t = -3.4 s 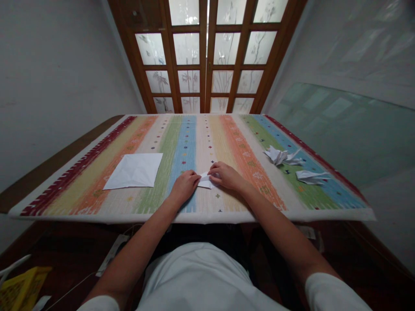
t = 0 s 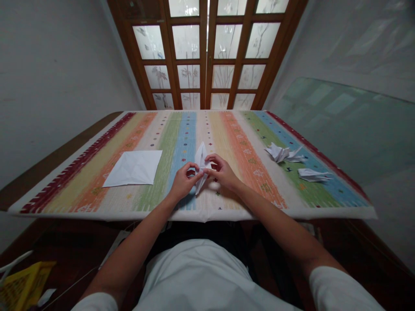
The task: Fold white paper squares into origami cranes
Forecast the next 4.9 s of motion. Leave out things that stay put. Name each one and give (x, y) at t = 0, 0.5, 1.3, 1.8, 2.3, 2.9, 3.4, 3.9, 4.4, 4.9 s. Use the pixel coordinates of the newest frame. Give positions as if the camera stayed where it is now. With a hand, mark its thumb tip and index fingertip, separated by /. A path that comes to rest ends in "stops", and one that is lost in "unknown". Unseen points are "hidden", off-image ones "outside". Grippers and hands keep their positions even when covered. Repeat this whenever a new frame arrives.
white origami crane: (201, 168) (201, 170) (207, 170) (203, 171) (205, 179) (205, 184) (202, 175) (205, 174) (203, 173) (202, 172)
left hand: (204, 173)/(198, 172) (201, 175)/(200, 171) (200, 177)/(203, 173) (198, 170)/(195, 164) (200, 177)/(203, 178) (200, 184)/(205, 176) (196, 175)/(199, 177) (199, 180)/(200, 183) (199, 178)/(199, 181) (198, 177)/(199, 179)
right hand: (203, 169)/(205, 163) (206, 166)/(202, 162) (211, 177)/(207, 163) (208, 172)/(208, 165) (209, 177)/(208, 156) (211, 178)/(207, 179) (212, 182)/(207, 182) (211, 183)/(207, 180) (209, 175)/(207, 174) (207, 174)/(204, 175)

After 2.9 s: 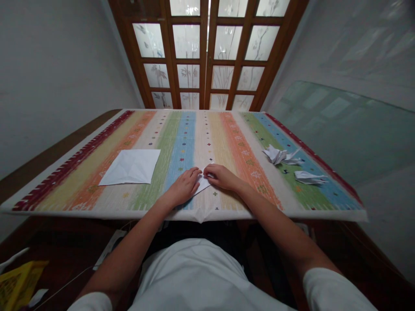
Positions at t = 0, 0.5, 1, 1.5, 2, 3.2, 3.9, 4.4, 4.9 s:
white origami crane: (202, 184) (200, 175) (203, 174) (201, 172) (200, 172) (201, 174) stops
left hand: (198, 183)/(203, 176) (194, 175)/(197, 177) (197, 180)/(198, 182) (197, 178)/(197, 181) (195, 177)/(197, 179) (195, 177)/(197, 178) (197, 179)/(197, 181) stops

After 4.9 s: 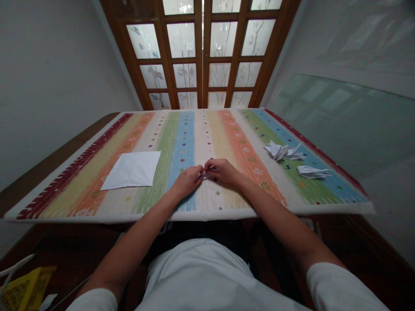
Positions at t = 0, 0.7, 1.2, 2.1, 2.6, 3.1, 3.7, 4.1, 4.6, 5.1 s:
white origami crane: (204, 175) (200, 169) (201, 168) (199, 171) (201, 171) (201, 167) (197, 168) (197, 162) (198, 160) (200, 162)
left hand: (200, 177)/(202, 176) (199, 173)/(198, 169) (201, 170)/(198, 167) (196, 172)/(198, 163) (201, 170)/(196, 168) (199, 167)/(198, 168) (196, 168)/(195, 163) (196, 169)/(193, 159) (199, 168)/(194, 166) (202, 171)/(195, 170)
right hand: (205, 172)/(205, 171) (202, 168)/(205, 170) (202, 167)/(208, 163) (204, 175)/(200, 169) (202, 169)/(205, 164) (202, 168)/(203, 167) (201, 174)/(198, 168) (202, 170)/(202, 168) (201, 170)/(203, 168) (201, 172)/(205, 163)

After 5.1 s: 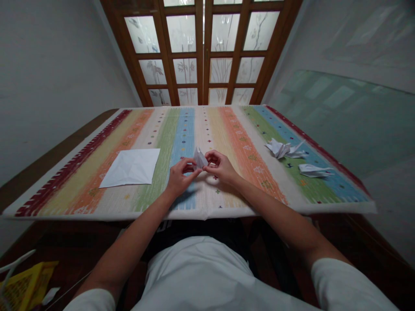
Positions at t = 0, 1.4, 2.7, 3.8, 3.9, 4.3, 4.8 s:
white origami crane: (200, 160) (199, 161) (199, 162) (201, 171) stops
left hand: (202, 169)/(195, 168) (201, 169)/(198, 165) (201, 167)/(192, 165) (203, 175)/(203, 172) stops
right hand: (201, 170)/(205, 161) (200, 173)/(203, 169) (201, 168)/(200, 160) (207, 163)/(201, 160) (206, 163)/(202, 161) (205, 164)/(206, 164) (203, 164)/(204, 164)

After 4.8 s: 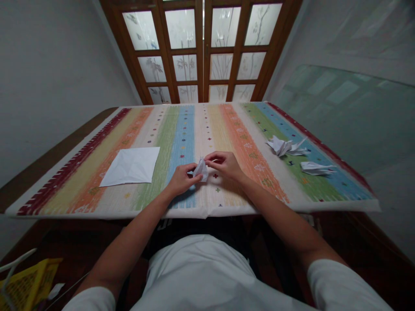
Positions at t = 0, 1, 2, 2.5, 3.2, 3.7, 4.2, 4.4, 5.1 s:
white origami crane: (201, 170) (197, 166) (196, 166) (197, 165) (201, 163) (203, 166) (203, 165) (204, 162) (207, 157)
left hand: (203, 176)/(204, 172) (198, 171)/(198, 168) (192, 162)/(191, 157) (193, 160)/(187, 162) (198, 167)/(194, 162) (200, 170)/(198, 166) (199, 171)/(196, 162) (197, 167)/(194, 162) (193, 162)/(192, 156)
right hand: (203, 163)/(204, 162) (202, 162)/(207, 159) (201, 163)/(205, 162) (202, 162)/(205, 161) (206, 164)/(207, 162) (207, 166)/(207, 160) (211, 162)/(211, 157) (212, 159)/(213, 155) (218, 152)/(220, 149)

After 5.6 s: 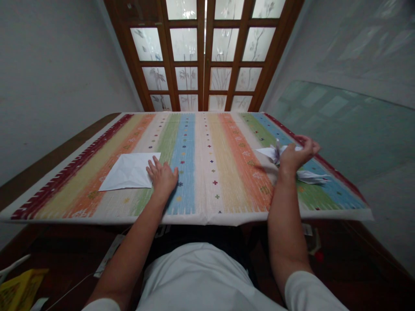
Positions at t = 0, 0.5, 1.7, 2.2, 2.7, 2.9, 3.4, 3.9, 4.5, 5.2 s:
white origami crane: (276, 155) (295, 176) stops
creased white paper square: (132, 171) (164, 160) (207, 162) (204, 165) (204, 168) (203, 168) (202, 171) stops
left hand: (176, 169)/(170, 165) (181, 173)/(184, 171) (187, 168)/(184, 155) (188, 172)/(184, 156) (186, 171)/(187, 165) (197, 180)/(200, 175) (201, 184)/(200, 179) (198, 182)/(199, 179) (201, 187)/(201, 181) (193, 172)/(180, 154)
right hand: (290, 148)/(290, 139) (303, 150)/(312, 139) (223, 160)/(222, 157) (220, 162)/(219, 157) (218, 169)/(215, 165) (215, 172)/(212, 172) (213, 181)/(208, 181) (208, 175)/(207, 168) (207, 171)/(210, 169) (219, 169)/(211, 171)

